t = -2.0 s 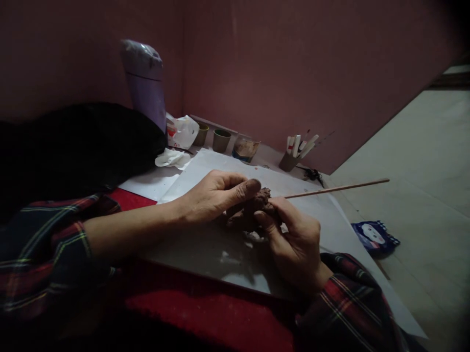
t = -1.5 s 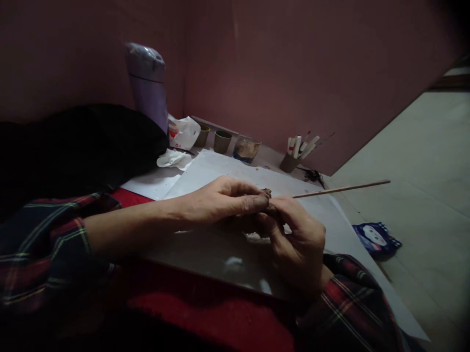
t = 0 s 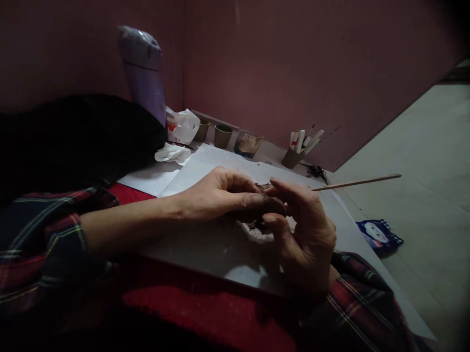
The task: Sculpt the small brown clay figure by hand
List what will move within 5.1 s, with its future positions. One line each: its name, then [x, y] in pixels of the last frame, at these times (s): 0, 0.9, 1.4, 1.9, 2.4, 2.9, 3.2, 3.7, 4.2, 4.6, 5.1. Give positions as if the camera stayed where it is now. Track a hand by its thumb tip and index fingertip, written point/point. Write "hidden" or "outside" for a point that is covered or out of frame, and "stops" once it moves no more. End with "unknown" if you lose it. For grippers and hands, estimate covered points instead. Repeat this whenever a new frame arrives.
brown clay figure with wooden stick: [261, 209] [262, 212] [260, 211] [260, 209] [260, 211] [260, 211] [257, 205] [259, 206] [260, 194] [259, 197] [258, 198]
left hand: [272, 199]/[270, 205] [275, 199]/[270, 205] [276, 199]/[262, 199] [269, 199]/[264, 198] [269, 206]/[264, 203] [270, 197]/[267, 198] [262, 176]/[260, 172] [266, 197]/[269, 176] [269, 203]/[260, 171] [264, 184]/[265, 170] [268, 199]/[264, 187]
right hand: [262, 213]/[270, 184] [269, 205]/[264, 194] [265, 206]/[262, 190] [264, 206]/[264, 192] [263, 209]/[259, 203] [272, 200]/[282, 194] [275, 191]/[282, 186] [273, 195]/[289, 171] [266, 202]/[274, 169] [270, 201]/[280, 166] [253, 212]/[266, 170]

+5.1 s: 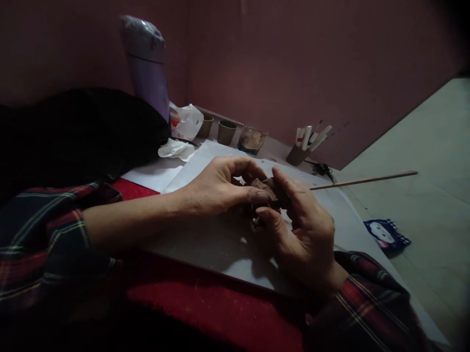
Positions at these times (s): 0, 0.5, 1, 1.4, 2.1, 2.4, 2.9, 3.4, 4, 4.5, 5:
left hand: [275, 196]/[270, 184] [272, 199]/[274, 181] [270, 201]/[276, 184] [275, 206]/[283, 184] [275, 200]/[274, 179] [273, 201]/[272, 182] [277, 203]/[274, 185] [278, 203]/[274, 189] [278, 203]/[275, 190] [276, 205]/[271, 192] [274, 207]/[270, 194]
right hand: [259, 210]/[274, 166] [258, 207]/[274, 161] [258, 207]/[271, 164] [259, 211]/[273, 164] [259, 215]/[273, 168] [262, 208]/[269, 169] [262, 208]/[266, 171] [260, 208]/[264, 174] [258, 209]/[263, 176] [253, 211]/[259, 178] [251, 211]/[258, 179]

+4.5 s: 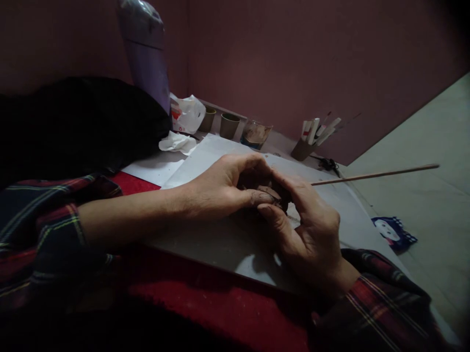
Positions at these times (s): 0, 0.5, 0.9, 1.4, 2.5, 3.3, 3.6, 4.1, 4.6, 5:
brown clay figure with wooden stick: [269, 191] [268, 191] [268, 192] [267, 193] [263, 193] [264, 196] [265, 195] [259, 197] [264, 200] [272, 193]
left hand: [283, 200]/[277, 187] [281, 203]/[276, 190] [275, 198]/[274, 189] [274, 200]/[270, 190] [269, 203]/[267, 194] [266, 201]/[270, 195] [269, 200]/[269, 194] [274, 196]/[259, 190] [292, 179]/[277, 176] [284, 191]/[278, 182]
right hand: [259, 207]/[265, 172] [256, 207]/[264, 173] [254, 208]/[265, 173] [254, 209]/[264, 174] [252, 210]/[259, 176] [250, 209]/[256, 176] [252, 209]/[257, 177] [264, 201]/[262, 174] [275, 198]/[288, 167] [270, 201]/[283, 166]

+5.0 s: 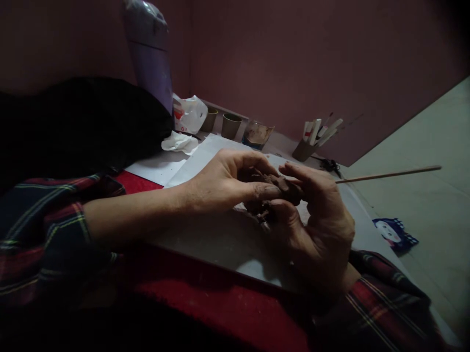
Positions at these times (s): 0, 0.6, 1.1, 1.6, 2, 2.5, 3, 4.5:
brown clay figure with wooden stick: [275, 194] [269, 196] [270, 190] [267, 188] [266, 188] [264, 193] [267, 202] [270, 194]
left hand: [287, 191]/[281, 182] [281, 190]/[282, 181] [292, 204]/[284, 178] [291, 199]/[285, 179] [292, 201]/[286, 182] [291, 198]/[284, 184] [298, 189]/[290, 177] [283, 188]/[281, 180]
right hand: [272, 201]/[285, 167] [278, 195]/[279, 171] [272, 201]/[272, 176] [271, 202]/[270, 180] [275, 204]/[272, 182] [273, 204]/[271, 183] [272, 203]/[274, 179] [270, 198]/[275, 171]

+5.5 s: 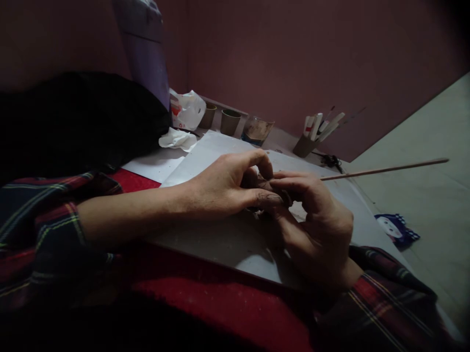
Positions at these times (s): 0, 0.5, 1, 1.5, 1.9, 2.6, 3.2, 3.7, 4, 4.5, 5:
left hand: [285, 201]/[275, 185] [289, 203]/[275, 185] [284, 204]/[273, 187] [283, 204]/[271, 189] [285, 201]/[274, 189] [285, 200]/[272, 198] [288, 199]/[271, 196] [289, 200]/[275, 195] [300, 203]/[276, 193] [298, 199]/[280, 188] [301, 182]/[279, 178]
right hand: [274, 200]/[270, 188] [272, 199]/[270, 189] [271, 201]/[267, 191] [267, 202]/[266, 194] [271, 202]/[269, 193] [270, 204]/[272, 192] [266, 207]/[276, 193] [266, 207]/[281, 191] [268, 203]/[286, 188] [284, 185]/[287, 180] [301, 178]/[295, 173]

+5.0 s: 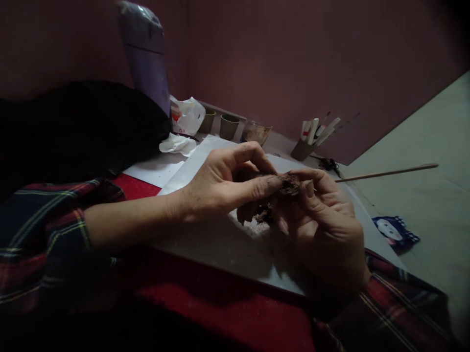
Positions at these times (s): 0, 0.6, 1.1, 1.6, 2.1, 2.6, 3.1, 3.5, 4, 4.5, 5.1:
brown clay figure with wooden stick: [267, 199] [267, 188] [278, 189] [279, 188] [276, 179] [272, 175] [272, 175] [277, 177] stops
left hand: [296, 188]/[276, 184] [284, 170]/[272, 156] [282, 186]/[298, 168] [268, 204]/[291, 175] [270, 196]/[292, 164] [274, 182]/[274, 163] [276, 170]/[271, 159] [280, 180]/[281, 162] [283, 181]/[276, 163] [278, 180]/[267, 179] [266, 180]/[275, 175]
right hand: [297, 183]/[292, 179] [278, 190]/[285, 173] [264, 198]/[286, 166] [269, 196]/[279, 173] [291, 189]/[285, 167] [283, 164]/[269, 179] [259, 203]/[283, 151] [267, 201]/[281, 161] [264, 202]/[279, 159] [270, 198]/[271, 169] [270, 195]/[272, 166]

